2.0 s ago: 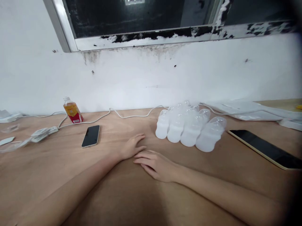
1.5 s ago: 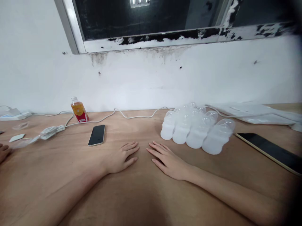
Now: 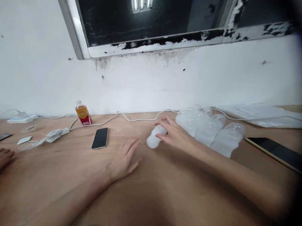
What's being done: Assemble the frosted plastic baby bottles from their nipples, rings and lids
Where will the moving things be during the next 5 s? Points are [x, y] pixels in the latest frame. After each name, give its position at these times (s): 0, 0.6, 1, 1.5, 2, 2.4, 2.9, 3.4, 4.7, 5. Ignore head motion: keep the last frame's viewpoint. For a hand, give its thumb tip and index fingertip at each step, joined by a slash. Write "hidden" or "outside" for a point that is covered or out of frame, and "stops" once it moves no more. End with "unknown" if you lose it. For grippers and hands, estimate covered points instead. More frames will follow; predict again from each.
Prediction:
frosted baby bottle body: [154, 139] [141, 157] [137, 155] [128, 135] [137, 145] [141, 149] [140, 148] [138, 147] [122, 124] [123, 124]
clear domed bottle lid: [163, 127] [153, 157] [148, 156] [153, 129] [163, 129] stops
frosted screw ring: hidden hidden hidden [134, 132] [145, 144] [148, 150] [147, 148] [145, 147] [151, 147] [151, 146]
clear silicone nipple: hidden hidden hidden [138, 127] [148, 144] [149, 144] [149, 146] [149, 147] [152, 143] [154, 142]
left hand: [141, 160]/[142, 143] [147, 165]/[140, 154] [142, 160]/[138, 149] [135, 136]/[131, 135] [144, 150]/[136, 141] [150, 159]/[139, 146] [149, 158]/[139, 145] [146, 154]/[138, 140] [126, 128]/[122, 123] [127, 129]/[121, 122]
right hand: [158, 136]/[155, 128] [147, 164]/[143, 152] [154, 163]/[145, 154] [151, 131]/[151, 128] [146, 143]/[143, 139] [144, 148]/[149, 153] [143, 149]/[147, 153] [144, 153]/[139, 142] [150, 146]/[146, 135] [149, 144]/[151, 141]

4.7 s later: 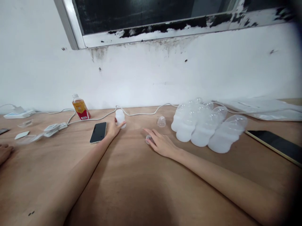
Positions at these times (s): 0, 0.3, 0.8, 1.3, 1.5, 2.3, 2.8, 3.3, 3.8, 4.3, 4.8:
frosted baby bottle body: [185, 131] [185, 131] [185, 131] [185, 131] [185, 131] [185, 131] [185, 131] [172, 134] [151, 134] [148, 132] [140, 137]
clear domed bottle lid: [190, 116] [190, 116] [190, 116] [190, 116] [190, 116] [190, 116] [183, 116] [176, 118] [160, 128] [158, 127] [158, 124]
frosted screw ring: [149, 140] [150, 139] [148, 137] [140, 128] [140, 125] stops
frosted screw ring: hidden hidden hidden hidden hidden hidden hidden [175, 124] [156, 131] [152, 129] [149, 128]
clear silicone nipple: [150, 137] [152, 136] [150, 136] [151, 123] [146, 124] [147, 126] [147, 126] hidden hidden hidden hidden
left hand: [125, 122]/[120, 117] [125, 123]/[119, 116] [155, 143]/[153, 135] [141, 131]/[142, 125] [139, 128]/[141, 122] [139, 127]/[139, 119] [135, 124]/[135, 118] [149, 123]/[149, 115] [161, 136]/[159, 125] [158, 135]/[155, 125] [159, 133]/[156, 121]
right hand: [148, 139]/[144, 129] [147, 138]/[149, 135] [150, 135]/[151, 137] [150, 124]/[150, 125] [145, 124]/[145, 123] [151, 123]/[152, 119] [172, 106]/[179, 103] [170, 121]/[176, 118] [159, 131]/[158, 129] [157, 130]/[157, 126] [156, 130]/[155, 125]

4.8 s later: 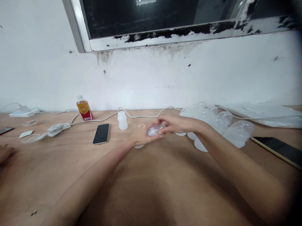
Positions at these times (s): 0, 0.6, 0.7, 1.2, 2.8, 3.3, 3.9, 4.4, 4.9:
frosted baby bottle body: [143, 139] [139, 139] [139, 139] [139, 139] [137, 143] [138, 142] [136, 143] [135, 121] [128, 121]
frosted screw ring: [152, 131] [147, 128] [146, 128] [147, 128] [147, 134] [150, 133] [149, 125] [152, 139] [152, 140]
clear silicone nipple: [157, 129] [151, 124] [150, 123] [152, 124] [152, 132] [155, 130] [154, 122] [152, 134] [152, 134]
left hand: [163, 137]/[160, 124] [155, 130]/[151, 126] [155, 129]/[151, 126] [155, 131]/[149, 125] [151, 144]/[148, 140] [152, 143]/[153, 136] [142, 137]/[148, 133] [138, 122]/[136, 112] [131, 120]/[128, 112]
right hand: [160, 133]/[159, 128] [161, 125]/[158, 121] [162, 126]/[160, 122] [161, 123]/[156, 114] [149, 140]/[142, 133] [152, 127]/[155, 132] [156, 125]/[151, 124] [153, 138]/[151, 138] [152, 139]/[151, 138]

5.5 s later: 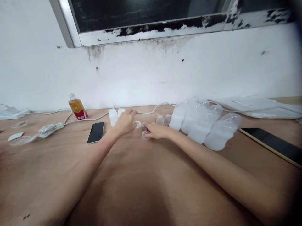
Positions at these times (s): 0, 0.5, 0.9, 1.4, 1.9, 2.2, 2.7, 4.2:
frosted screw ring: [146, 136] [143, 136] [133, 130] [133, 127] [131, 125] stops
clear silicone nipple: [147, 131] [146, 129] [151, 124] [150, 124] [151, 124] [152, 124] [153, 124] [155, 124]
left hand: [136, 122]/[137, 114] [141, 138]/[141, 134] [133, 130]/[132, 130] [134, 129]/[133, 128] [133, 128]/[132, 127] [133, 127]/[134, 126] [135, 129]/[137, 123] [137, 128]/[139, 120]
right hand: [145, 134]/[146, 132] [149, 131]/[147, 132] [151, 125]/[152, 122] [151, 125]/[148, 121] [141, 125]/[138, 124] [143, 126]/[139, 122] [155, 122]/[152, 122] [158, 121]/[158, 117]

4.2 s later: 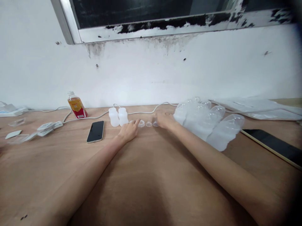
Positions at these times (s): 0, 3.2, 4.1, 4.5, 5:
frosted baby bottle body: [180, 116] [180, 116] [131, 149] [131, 145] [125, 140]
clear domed bottle lid: [183, 107] [183, 107] [157, 146] [160, 140] [173, 126]
frosted screw ring: hidden hidden [150, 147] [147, 142] [132, 129]
clear silicone nipple: hidden hidden hidden [152, 142] [136, 127]
left hand: [137, 127]/[140, 119] outside [157, 152]/[153, 142] [157, 150]/[148, 136] [142, 130]/[139, 129]
right hand: [158, 120]/[159, 116] [169, 170]/[154, 166] [151, 147]/[152, 141] [157, 143]/[155, 135] [168, 127]/[168, 119]

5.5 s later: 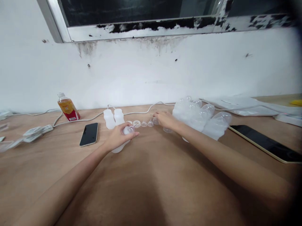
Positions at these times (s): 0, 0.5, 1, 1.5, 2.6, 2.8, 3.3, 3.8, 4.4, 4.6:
frosted baby bottle body: [121, 141] [121, 142] [138, 140] [136, 138] [130, 143] [115, 142] [104, 129] [107, 127] stops
frosted screw ring: [128, 131] [128, 131] [142, 138] [144, 134] [143, 137] [145, 130] [140, 141] stops
clear silicone nipple: [132, 129] [132, 129] [144, 137] [148, 132] [148, 135] [149, 127] [143, 141] [143, 141] [142, 139] [144, 135]
left hand: [138, 133]/[135, 132] [138, 133]/[134, 132] [153, 148]/[145, 130] [144, 146]/[139, 132] [137, 151]/[140, 135] [120, 144]/[125, 134] [107, 134]/[110, 123] [110, 129]/[102, 117] [144, 147]/[143, 137] [142, 144]/[140, 138]
right hand: [160, 119]/[154, 118] [163, 120]/[156, 115] [145, 128]/[139, 134] [141, 138]/[142, 131] [148, 141]/[139, 137] [148, 135]/[139, 134] [142, 145]/[140, 138] [141, 146]/[141, 143] [141, 144]/[141, 141] [147, 133]/[144, 132]

